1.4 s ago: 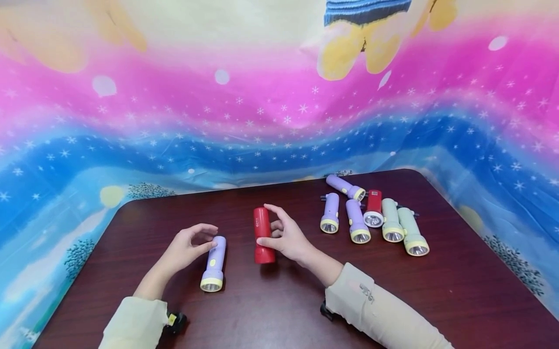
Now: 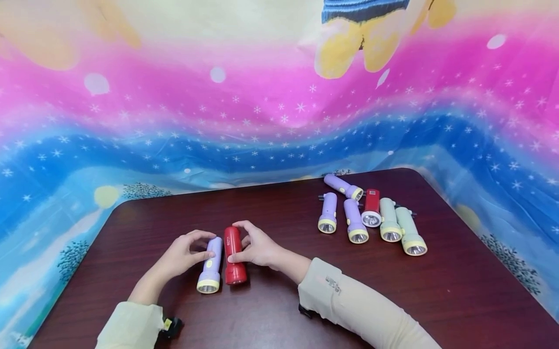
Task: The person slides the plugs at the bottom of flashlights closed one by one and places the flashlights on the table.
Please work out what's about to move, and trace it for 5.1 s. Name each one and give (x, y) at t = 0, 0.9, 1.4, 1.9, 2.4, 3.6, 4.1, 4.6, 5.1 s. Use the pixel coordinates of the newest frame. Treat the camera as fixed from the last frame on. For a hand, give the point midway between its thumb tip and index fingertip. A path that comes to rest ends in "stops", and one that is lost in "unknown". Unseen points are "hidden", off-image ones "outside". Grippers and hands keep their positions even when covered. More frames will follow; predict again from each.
left hand: (217, 246) (217, 246) (217, 247) (217, 247) (216, 247) (232, 255) stops
right hand: (232, 244) (230, 245) (232, 248) (232, 250) (235, 250) (265, 234) (289, 222) (318, 206) (333, 202)

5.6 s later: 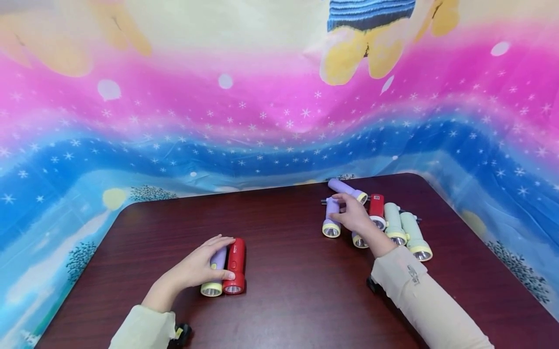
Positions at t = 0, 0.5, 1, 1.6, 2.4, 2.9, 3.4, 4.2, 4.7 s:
purple flashlight with yellow rim: (332, 217) (329, 217) (328, 218) (327, 218) (327, 215) (327, 218) (325, 221) (318, 223) (313, 223)
right hand: (335, 205) (329, 205) (327, 206) (326, 207) (327, 205) (325, 207) (324, 209) (318, 210) (313, 211)

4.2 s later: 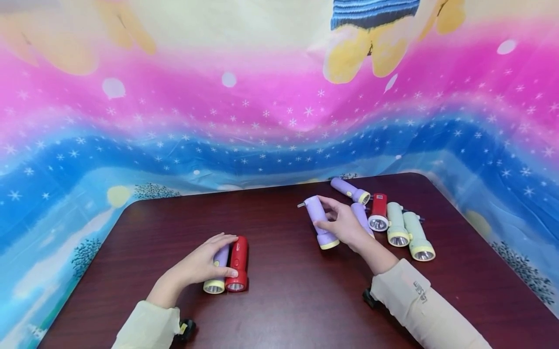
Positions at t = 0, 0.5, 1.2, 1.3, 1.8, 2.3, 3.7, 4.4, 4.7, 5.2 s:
purple flashlight with yellow rim: (321, 222) (315, 222) (306, 224) (305, 223) (302, 222) (297, 222) (295, 222) stops
left hand: (239, 256) (239, 256) (240, 253) (242, 249) (254, 222) (267, 203) (289, 205) stops
right hand: (320, 209) (315, 210) (306, 212) (305, 211) (302, 210) (297, 210) (295, 210) stops

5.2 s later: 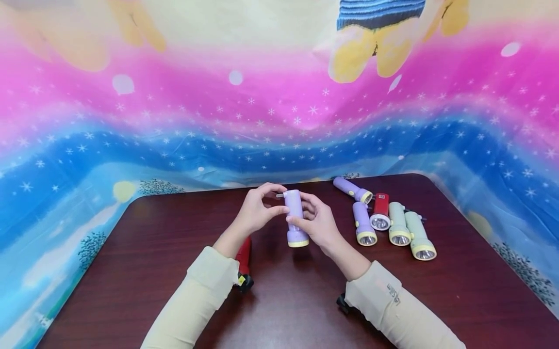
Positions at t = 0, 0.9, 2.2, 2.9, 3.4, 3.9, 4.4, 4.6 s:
left hand: (292, 200) (293, 202) (293, 204) (287, 207) (273, 209) (257, 210) (248, 222) (244, 228)
right hand: (295, 206) (292, 207) (297, 211) (296, 214) (298, 213) (301, 213) stops

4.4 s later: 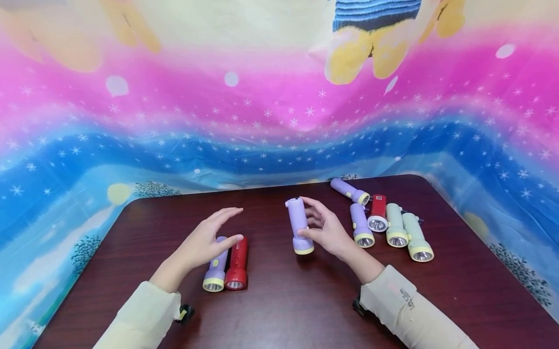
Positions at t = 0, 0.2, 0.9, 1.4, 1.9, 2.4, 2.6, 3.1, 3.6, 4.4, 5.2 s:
purple flashlight with yellow rim: (300, 226) (299, 226) (294, 230) (285, 236) (275, 244) (271, 252) (268, 255) (265, 257) (264, 258) (260, 260) (259, 261)
left hand: (244, 224) (241, 230) (239, 245) (241, 247) (242, 249) stops
right hand: (301, 214) (301, 215) (295, 218) (283, 223) (271, 231) (265, 240) (262, 243) (258, 245) stops

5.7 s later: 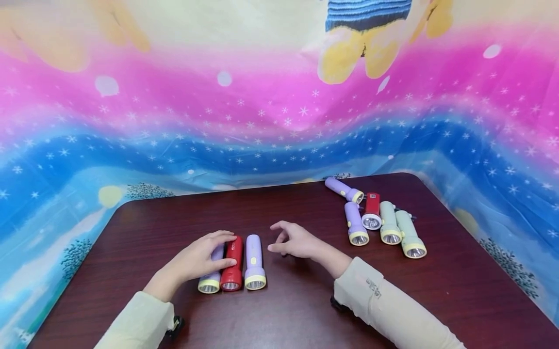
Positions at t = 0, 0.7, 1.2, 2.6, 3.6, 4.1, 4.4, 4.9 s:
purple flashlight with yellow rim: (355, 224) (355, 224) (355, 224) (349, 223) (340, 226) (342, 221) stops
left hand: (238, 251) (251, 252) (258, 255) stops
right hand: (271, 239) (319, 221) (344, 213) (347, 211) (339, 219) (342, 215) (343, 212) (342, 210)

